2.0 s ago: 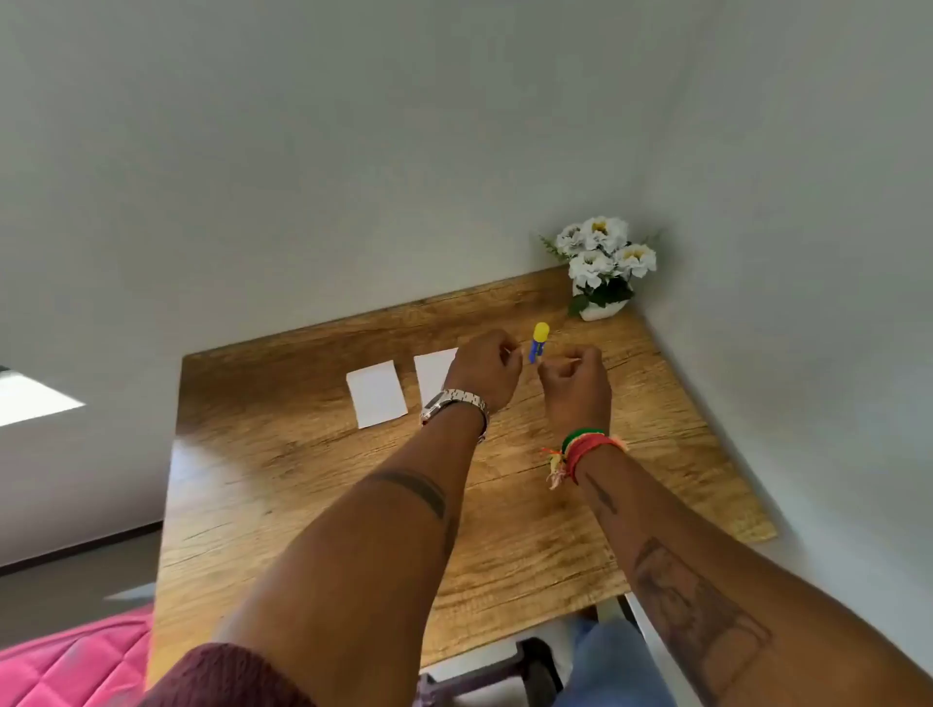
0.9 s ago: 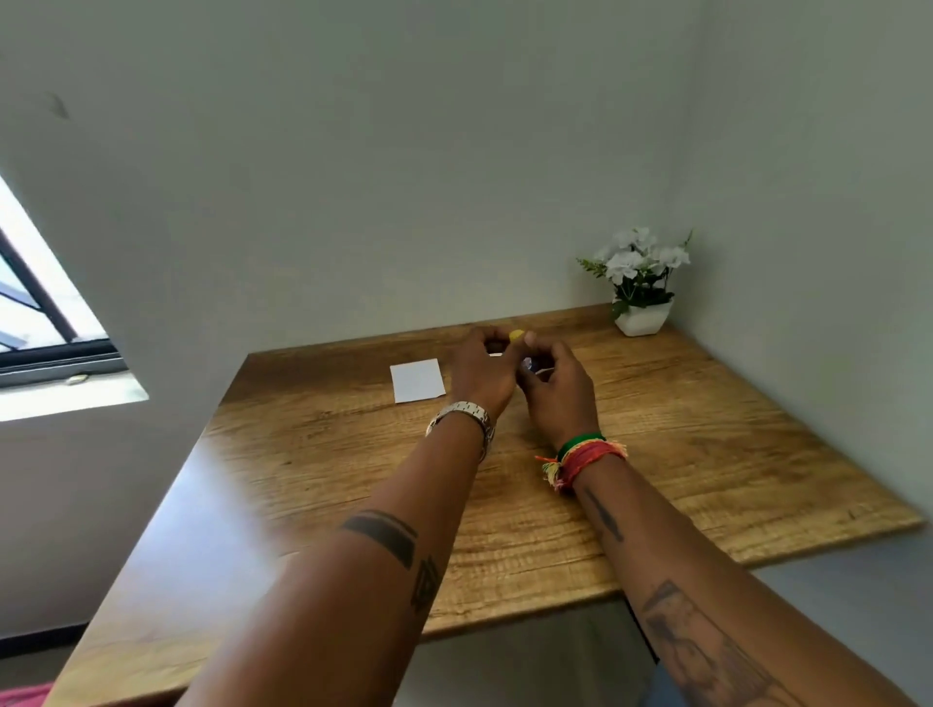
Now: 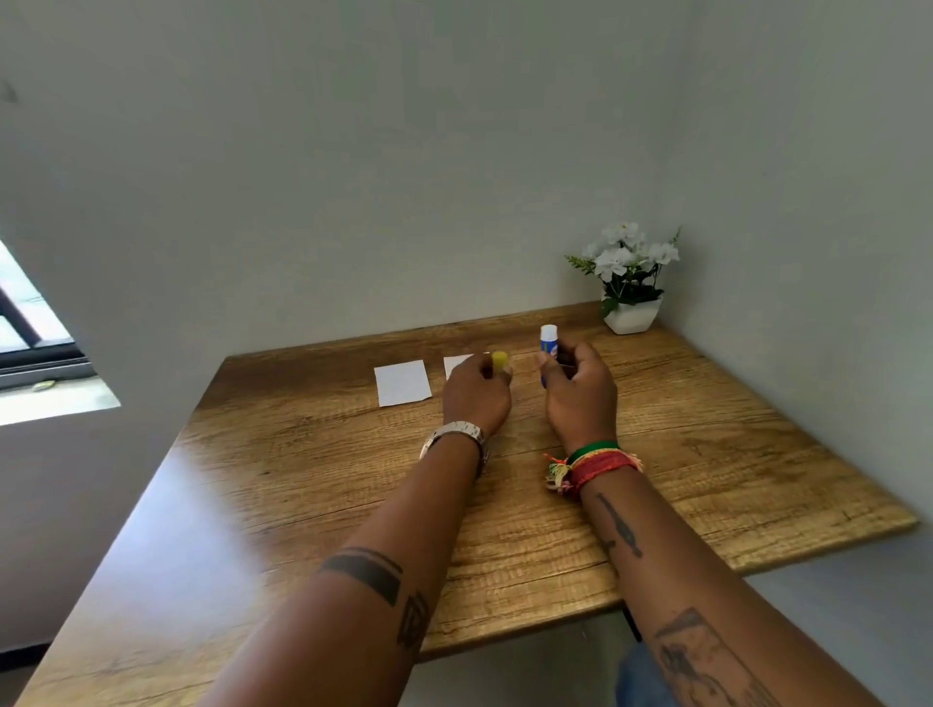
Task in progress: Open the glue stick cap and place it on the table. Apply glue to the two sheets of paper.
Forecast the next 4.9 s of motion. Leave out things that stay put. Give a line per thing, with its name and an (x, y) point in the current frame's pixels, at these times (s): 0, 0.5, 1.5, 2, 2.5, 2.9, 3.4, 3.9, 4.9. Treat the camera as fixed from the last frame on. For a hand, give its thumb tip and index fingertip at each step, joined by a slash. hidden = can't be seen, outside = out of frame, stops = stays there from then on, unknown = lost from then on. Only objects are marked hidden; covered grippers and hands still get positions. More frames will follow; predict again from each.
blue glue stick: (548, 347) (578, 330) (457, 340) (448, 342) (436, 348) (448, 355) stops
yellow glue stick cap: (499, 359) (558, 366) (549, 371) stops
left hand: (506, 361)/(501, 358) (552, 374)/(545, 383) (459, 339)/(458, 341) (454, 347)/(444, 338) (440, 348)/(438, 337) (448, 354)/(447, 341) (446, 354)/(440, 342) stops
right hand: (542, 352)/(549, 342) (572, 337)/(581, 324) (456, 359)/(460, 340) (445, 376)/(450, 367) (439, 377)/(434, 372) (443, 383)/(449, 379) (436, 386)/(453, 376) (435, 383)/(442, 366) (440, 385)/(445, 377)

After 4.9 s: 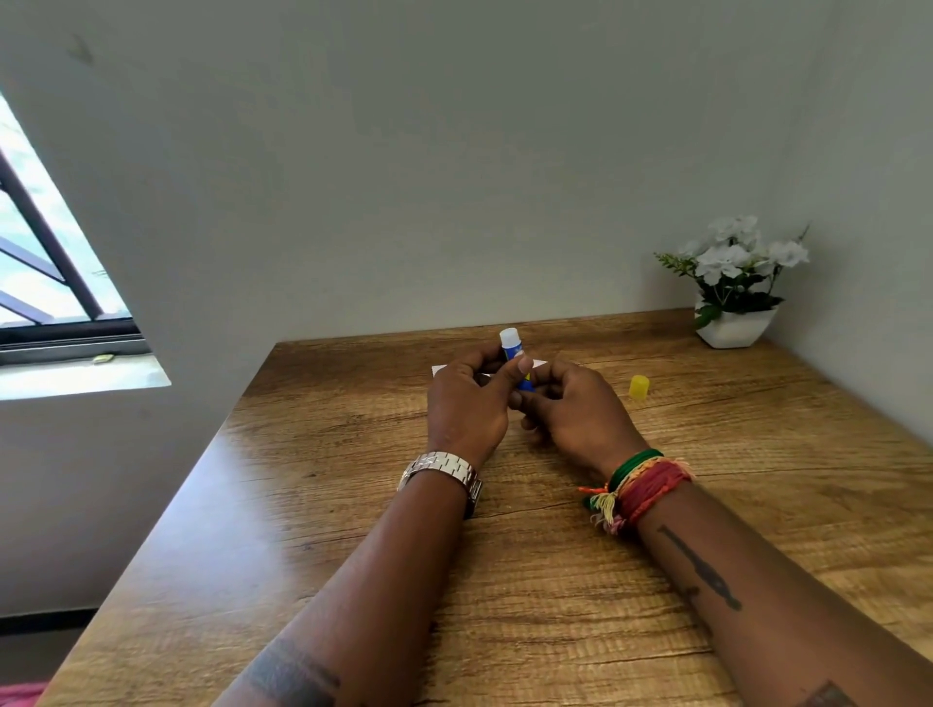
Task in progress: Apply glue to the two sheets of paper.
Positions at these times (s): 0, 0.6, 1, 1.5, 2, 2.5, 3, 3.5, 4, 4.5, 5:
blue glue stick: (516, 359) (515, 359) (513, 358) (510, 357) (502, 353) (530, 344) (524, 358) (527, 372) (514, 368) (507, 375) (513, 385)
white paper square: (437, 370) (437, 370) (437, 370) (437, 370) (437, 370) (437, 370) (474, 412) (479, 436) (477, 436) (482, 439) (483, 442)
left hand: (524, 359)/(511, 345) (526, 358)/(513, 347) (525, 356)/(512, 347) (522, 356)/(510, 350) (511, 350)/(507, 350) (455, 355)/(461, 351) (466, 403)/(465, 401) (478, 429)/(478, 394) stops
right hand: (512, 393)/(518, 383) (507, 397)/(524, 388) (511, 389)/(504, 392) (509, 390)/(518, 385) (511, 382)/(516, 353) (534, 363)/(532, 344) (532, 361)/(529, 351) (525, 371)/(522, 369) (508, 367)/(512, 364) (501, 378)/(507, 368) (504, 390)/(507, 379)

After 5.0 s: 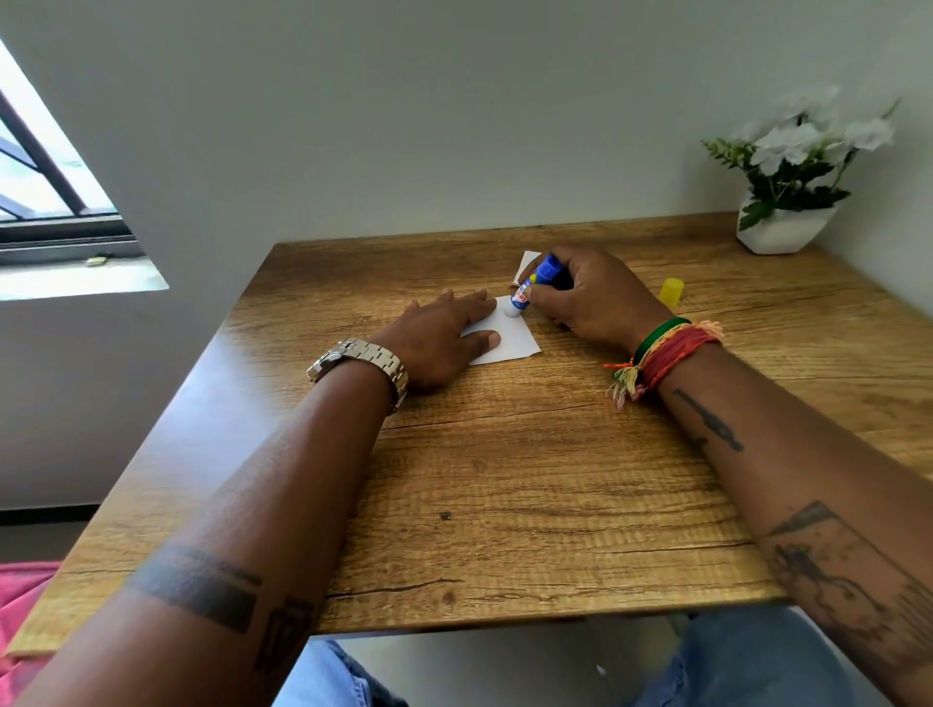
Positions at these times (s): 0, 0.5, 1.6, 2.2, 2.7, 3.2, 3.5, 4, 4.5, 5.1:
blue glue stick: (534, 284) (542, 306) (496, 325) (572, 257) (581, 251) (564, 269) (542, 288) (539, 290) (541, 306) (545, 323)
white paper square: (503, 332) (500, 333) (483, 345) (497, 345) (513, 340) (513, 347) (510, 348) stops
left hand: (493, 331)/(494, 294) (493, 331)/(492, 294) (478, 321)/(495, 296) (481, 323)/(475, 317) (494, 319)/(500, 313) stops
right hand: (524, 289)/(526, 278) (537, 310)/(530, 300) (489, 335)/(483, 325) (571, 256)/(572, 247) (579, 251)/(578, 242) (563, 268)/(557, 261) (544, 293)/(536, 277) (533, 295)/(531, 279) (535, 311)/(533, 297) (541, 322)/(532, 313)

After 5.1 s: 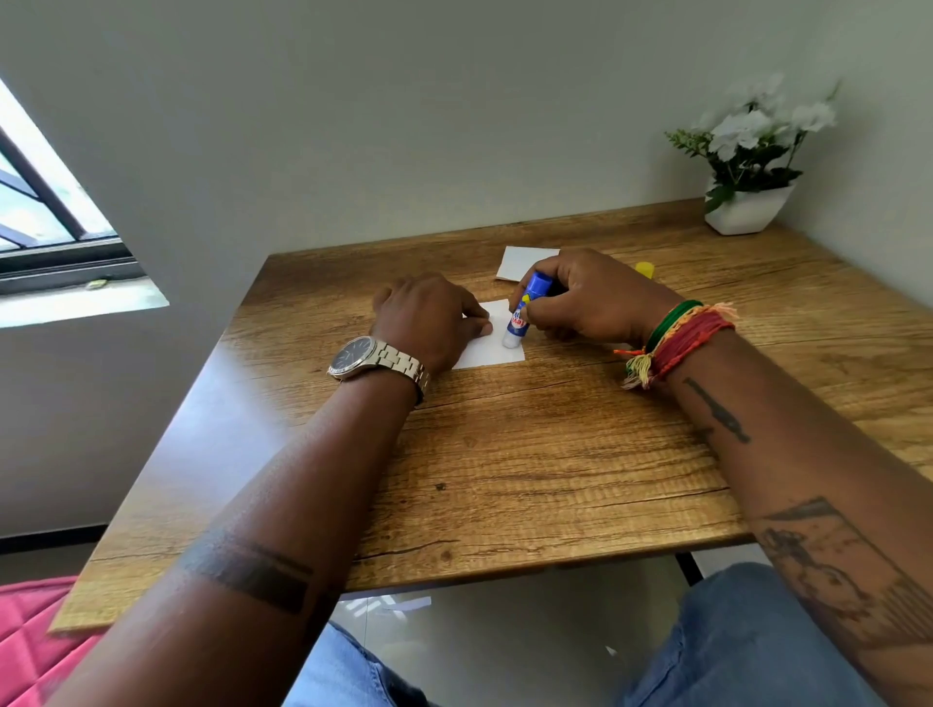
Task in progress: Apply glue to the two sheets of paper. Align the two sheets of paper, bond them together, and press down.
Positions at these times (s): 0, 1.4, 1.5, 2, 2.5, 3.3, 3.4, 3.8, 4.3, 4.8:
blue glue stick: (525, 309) (497, 328) (496, 330) (494, 333) (525, 277) (521, 247) (523, 243) (528, 229) (520, 238) (658, 198)
white paper square: (490, 337) (479, 358) (478, 358) (475, 358) (489, 344) (479, 316) stops
left hand: (487, 317)/(484, 306) (482, 319)/(456, 318) (481, 319)/(456, 317) (474, 316)/(455, 318) (482, 320)/(459, 318) (523, 242)/(515, 232) (534, 240)/(525, 230) (530, 216)/(525, 213) (525, 238)/(518, 221) (594, 228)/(585, 205)
right hand: (521, 309)/(512, 301) (493, 333)/(486, 320) (490, 335)/(483, 322) (492, 337)/(480, 327) (530, 277)/(513, 275) (522, 259)/(524, 250) (525, 255)/(527, 241) (555, 231)/(542, 233) (522, 268)/(512, 257) (642, 218)/(650, 206)

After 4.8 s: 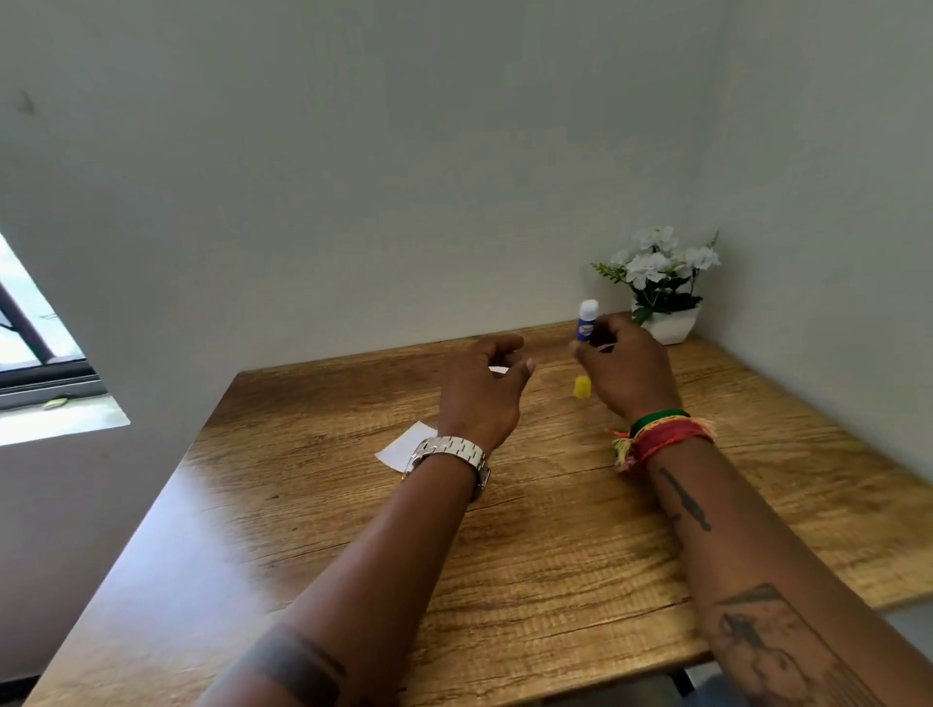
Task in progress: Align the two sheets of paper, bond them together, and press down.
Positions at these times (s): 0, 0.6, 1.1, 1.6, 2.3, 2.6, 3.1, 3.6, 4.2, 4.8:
blue glue stick: (585, 327) (624, 358) stops
white paper square: (410, 446) (410, 446) (410, 446) (410, 446) (410, 446) (410, 446) (408, 477) (418, 470) (418, 456) (420, 470)
white paper square: (499, 370) (499, 370) (499, 370) (468, 379) (426, 408) (417, 417) (411, 435) (415, 430) (423, 414) (421, 427)
left hand: (530, 357)/(522, 336) (550, 381)/(547, 372) (449, 376)/(454, 369) (426, 411)/(427, 414) (378, 397)/(386, 385) (374, 402)/(384, 397) (379, 432)/(386, 428) (380, 421)/(391, 419) stops
right hand: (573, 343)/(579, 332) (617, 378)/(634, 375) (507, 368)/(514, 355) (478, 387)/(475, 390) (449, 406)/(446, 403) (446, 413)/(438, 409) (444, 433)/(436, 428) (447, 432)/(441, 428) (456, 409)/(449, 407) (452, 431)/(446, 428)

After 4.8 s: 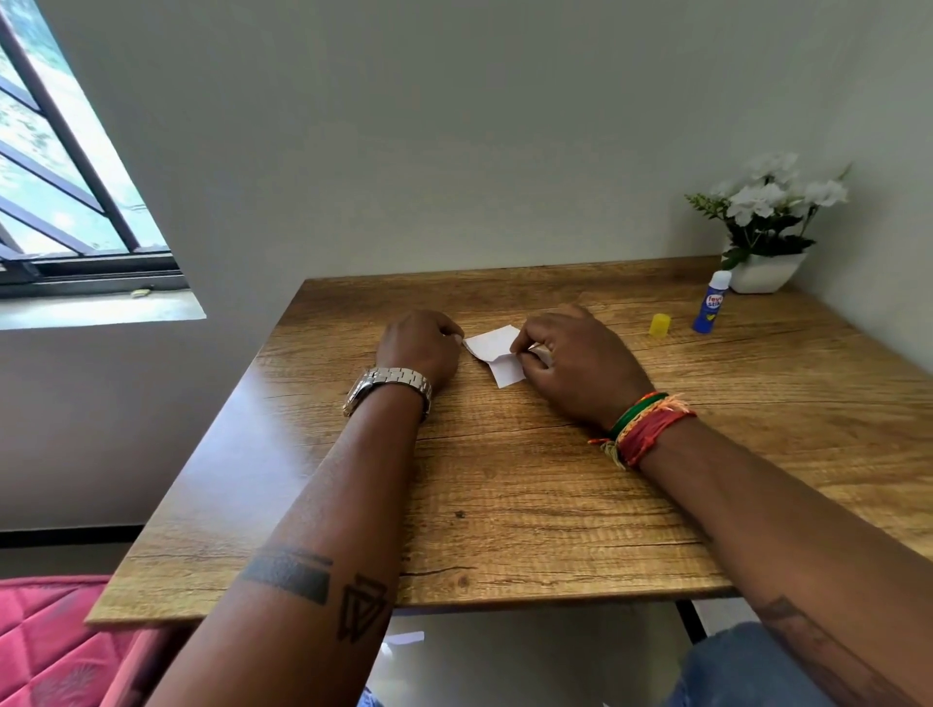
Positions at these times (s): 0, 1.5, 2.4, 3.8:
white paper square: (493, 343) (505, 352) (515, 353) (514, 353)
left hand: (452, 331)/(462, 331) (490, 341)/(478, 335) (509, 361)/(496, 335) (508, 357)/(511, 338)

